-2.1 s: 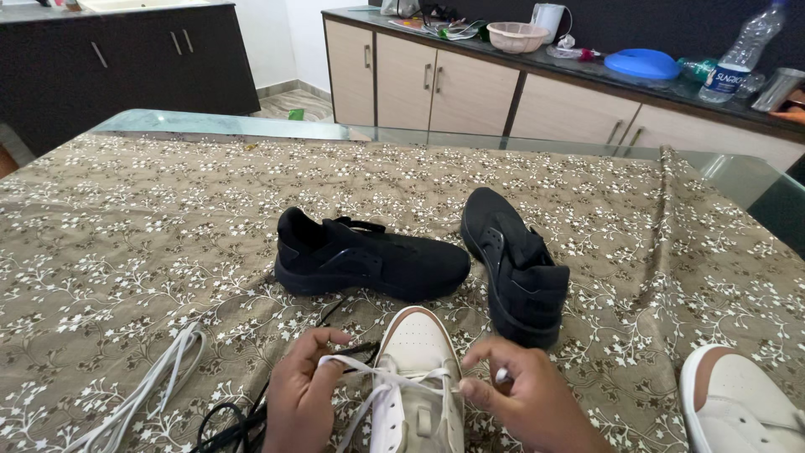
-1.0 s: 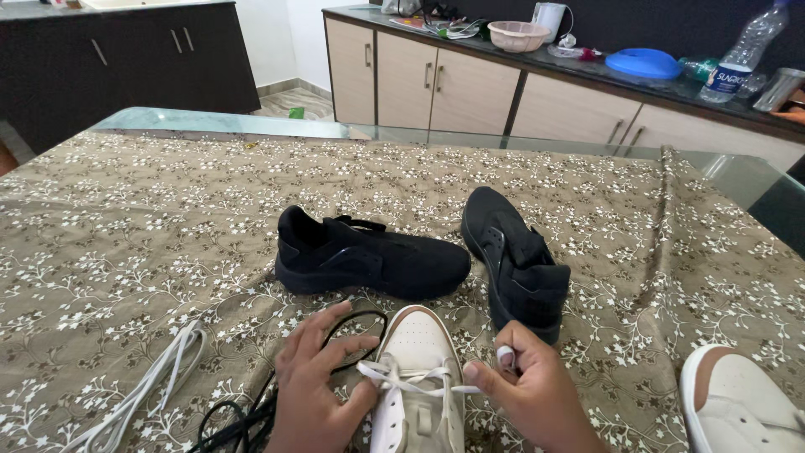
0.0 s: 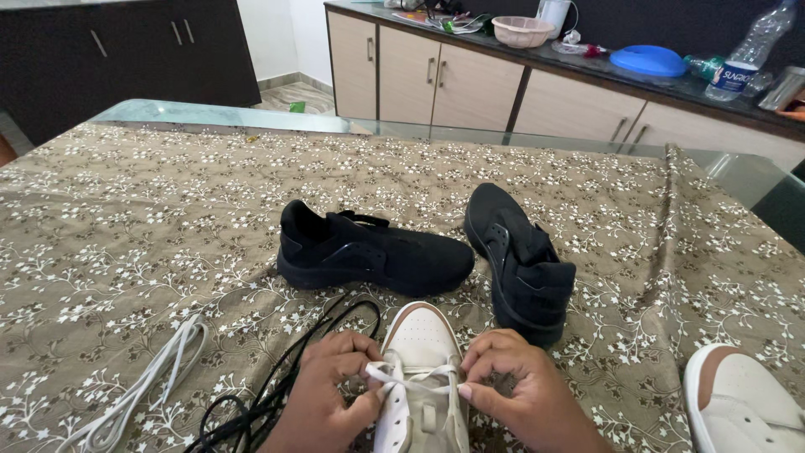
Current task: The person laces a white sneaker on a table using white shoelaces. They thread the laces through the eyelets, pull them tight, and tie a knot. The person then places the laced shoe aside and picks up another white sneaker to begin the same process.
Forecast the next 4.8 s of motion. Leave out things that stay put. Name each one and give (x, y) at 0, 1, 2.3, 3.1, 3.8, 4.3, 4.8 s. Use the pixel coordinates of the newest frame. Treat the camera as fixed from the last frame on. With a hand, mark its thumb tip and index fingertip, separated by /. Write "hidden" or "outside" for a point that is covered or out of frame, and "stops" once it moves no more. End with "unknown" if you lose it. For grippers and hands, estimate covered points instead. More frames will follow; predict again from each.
white shoelace of the sneaker: (415, 379) (424, 373) (426, 377) (424, 375) (437, 374) (427, 373) (415, 376)
left hand: (378, 394)/(374, 386) (368, 369)/(365, 373) (363, 366)/(349, 368) (341, 354)/(322, 348) (353, 358)/(334, 350) (390, 379)/(384, 366) (352, 410)/(385, 399)
right hand: (464, 393)/(473, 391) (521, 332)/(524, 348) (518, 395)/(536, 398) (568, 417)/(550, 401) (747, 362)/(742, 363) (485, 359)/(478, 358) (431, 395)/(433, 393)

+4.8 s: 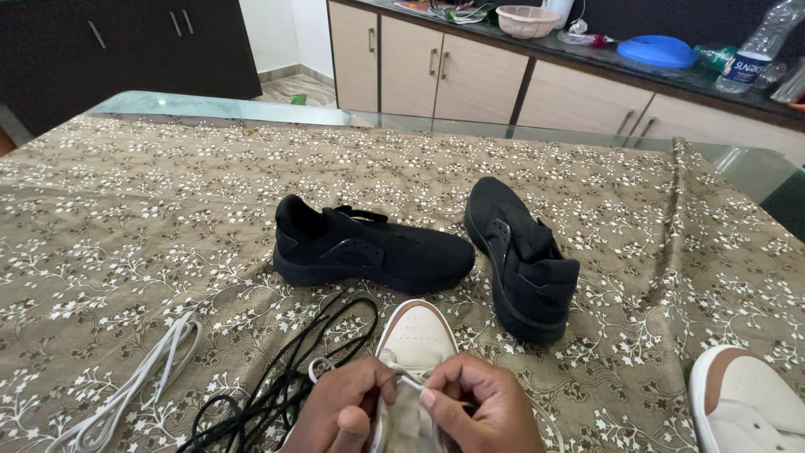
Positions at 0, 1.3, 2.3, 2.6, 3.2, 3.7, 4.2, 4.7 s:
white shoelace of the sneaker: (413, 376) (410, 395) (430, 386) (428, 388) (428, 389) (426, 382) (428, 383) (421, 395)
left hand: (345, 415)/(382, 400) (370, 408)/(380, 384) (361, 375)/(357, 378) (296, 322)/(309, 325) (366, 370)/(368, 374) (352, 348)/(343, 377) (338, 352)/(341, 363) (367, 374)/(354, 394)
right hand: (429, 396)/(432, 394) (402, 415)/(401, 405) (531, 340)/(522, 333) (578, 335)/(557, 324) (538, 345)/(531, 326) (525, 345)/(522, 323) (485, 357)/(480, 342) (484, 379)/(484, 363)

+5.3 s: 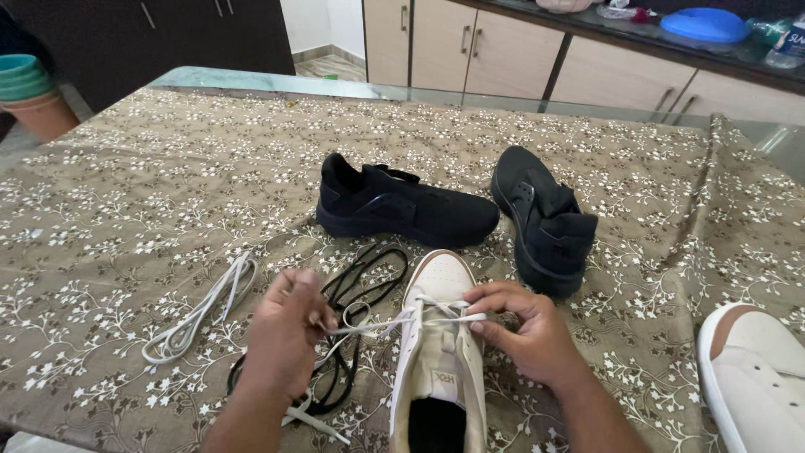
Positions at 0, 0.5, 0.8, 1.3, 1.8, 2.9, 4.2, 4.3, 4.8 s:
white sneaker with brown toe trim: (439, 352) (439, 352) (441, 353) (442, 356) (443, 352) (445, 340) (459, 331) stops
white shoelace of the sneaker: (425, 318) (435, 316) (427, 316) (409, 323) (383, 335) (376, 330) (359, 320) (359, 318) (474, 314)
left hand: (314, 269)/(318, 285) (377, 324)/(368, 331) (346, 314)/(342, 336) (353, 338)/(354, 337) (317, 434)/(314, 423) (259, 280)/(269, 272) (458, 328)/(459, 318) (462, 329)/(461, 320) (470, 333)/(471, 320)
right hand: (475, 328)/(472, 314) (481, 325)/(480, 314) (481, 324)/(480, 312) (492, 313)/(486, 304) (492, 310)/(485, 303) (489, 300)/(483, 295) (511, 346)/(487, 309) (510, 344)/(486, 308) (490, 336)/(482, 321)

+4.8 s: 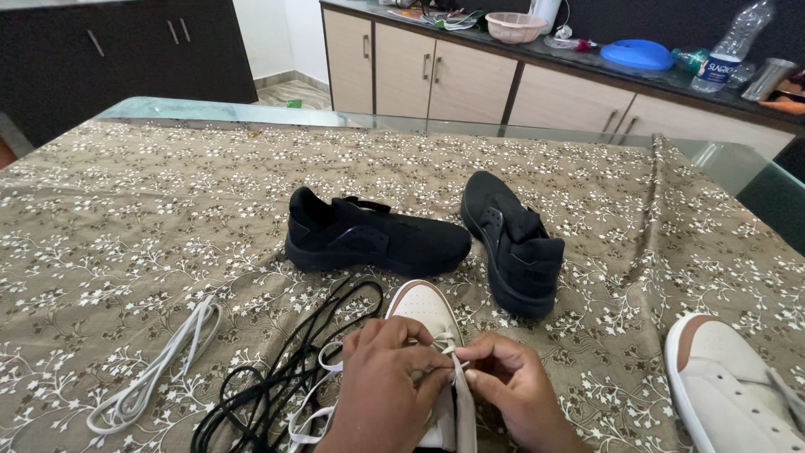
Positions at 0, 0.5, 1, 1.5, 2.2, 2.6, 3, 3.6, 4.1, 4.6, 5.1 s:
white shoelace of the sneaker: (450, 354) (434, 354) (431, 361) (422, 359) (434, 363) (428, 360) (430, 360) (429, 357) (438, 360) (428, 360) (427, 353)
left hand: (448, 378)/(448, 364) (432, 414)/(422, 335) (372, 393)/(395, 347) (344, 375)/(359, 396) (327, 362)/(393, 381) (332, 370)/(397, 343) (346, 364)/(401, 350) (357, 375)/(404, 344) (394, 406)/(404, 344) (375, 364)/(375, 338) (351, 404)/(352, 383)
right hand: (469, 376)/(459, 359) (471, 358)/(469, 351) (571, 311)/(557, 317) (470, 371)/(471, 391) (602, 310)/(582, 324) (473, 374)/(479, 366) (493, 339)/(472, 357) (470, 369)/(480, 379) (560, 323)/(552, 360) (565, 312)/(570, 322) (519, 318)/(532, 326)

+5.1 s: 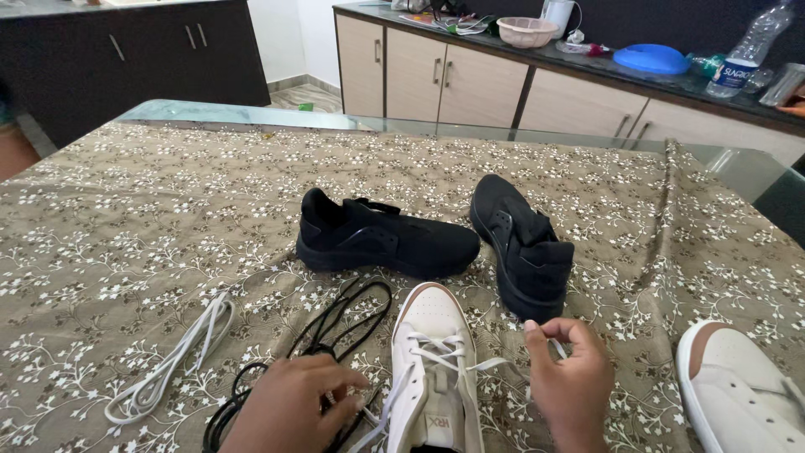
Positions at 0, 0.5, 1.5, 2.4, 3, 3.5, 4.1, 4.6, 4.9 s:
white sneaker with brown toe trim: (434, 371) (434, 371) (441, 377) (443, 376) (440, 372) (436, 376) (429, 380) (431, 389) (432, 390)
white shoelace of the sneaker: (438, 357) (436, 359) (448, 361) (458, 368) (454, 361) (440, 379) (440, 374) stops
left hand: (362, 405)/(364, 385) (352, 374)/(343, 369) (432, 378)/(436, 367) (448, 401)/(447, 391) (458, 402)/(453, 388) (403, 393)/(419, 355) (357, 388)/(424, 367) (372, 386)/(420, 366) (377, 385)/(419, 352)
right hand: (531, 324)/(544, 333) (522, 331)/(528, 346) (475, 419)/(494, 414) (507, 409)/(465, 379) (476, 375)/(466, 395) (478, 377)/(478, 392) (509, 356)/(508, 376) (611, 324)/(600, 342) (494, 377)/(500, 392)

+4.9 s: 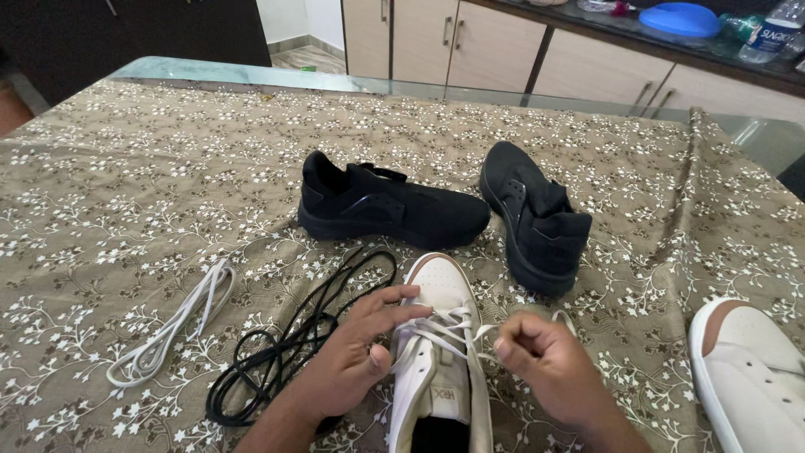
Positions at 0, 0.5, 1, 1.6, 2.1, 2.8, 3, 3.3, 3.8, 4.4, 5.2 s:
white sneaker with brown toe trim: (439, 355) (442, 353) (445, 344) (444, 339) (446, 337) stops
white shoelace of the sneaker: (445, 337) (450, 337) (449, 335) (447, 338) (449, 336) (445, 332) (445, 333) (462, 330) (507, 320) (460, 328) (460, 326)
left hand: (382, 349)/(424, 317) (389, 350)/(426, 324) (382, 363)/(425, 342) (394, 370)/(433, 338) (393, 362)/(432, 322) (363, 306)/(381, 312) (375, 316)/(384, 317) (415, 335)/(411, 314) (528, 418)/(520, 345) (415, 292)/(406, 260) (434, 321)/(432, 313)
right hand: (501, 343)/(506, 357) (612, 304)/(588, 337) (482, 365)/(494, 372) (496, 350)/(492, 376) (514, 406)/(547, 412) (518, 351)/(549, 351) (527, 333)/(531, 312) (558, 323)/(552, 315) (498, 374)/(487, 346) (529, 328)/(530, 323) (531, 309)/(525, 302)

